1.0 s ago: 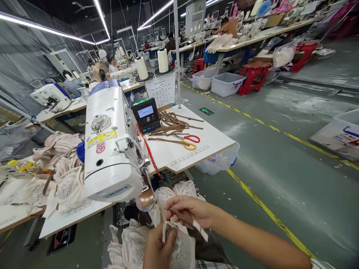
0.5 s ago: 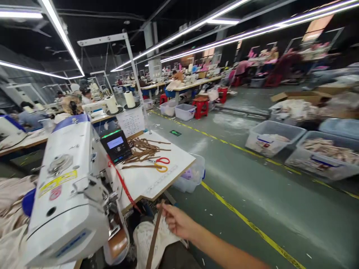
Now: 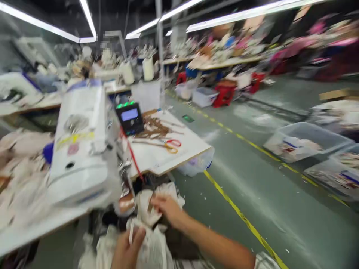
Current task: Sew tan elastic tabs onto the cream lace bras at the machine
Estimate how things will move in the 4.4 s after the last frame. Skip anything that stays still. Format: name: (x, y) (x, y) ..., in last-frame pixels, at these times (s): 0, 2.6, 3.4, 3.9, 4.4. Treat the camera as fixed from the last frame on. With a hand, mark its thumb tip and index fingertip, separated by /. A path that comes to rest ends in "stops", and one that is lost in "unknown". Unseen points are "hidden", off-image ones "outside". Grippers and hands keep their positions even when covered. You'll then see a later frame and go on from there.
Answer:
cream lace bra: (150, 248) (135, 227) (134, 228) (136, 221) (138, 217)
left hand: (146, 221)/(146, 229) (126, 208)/(131, 204) (125, 208)/(130, 200) (126, 209)/(130, 202) (125, 214)/(128, 206)

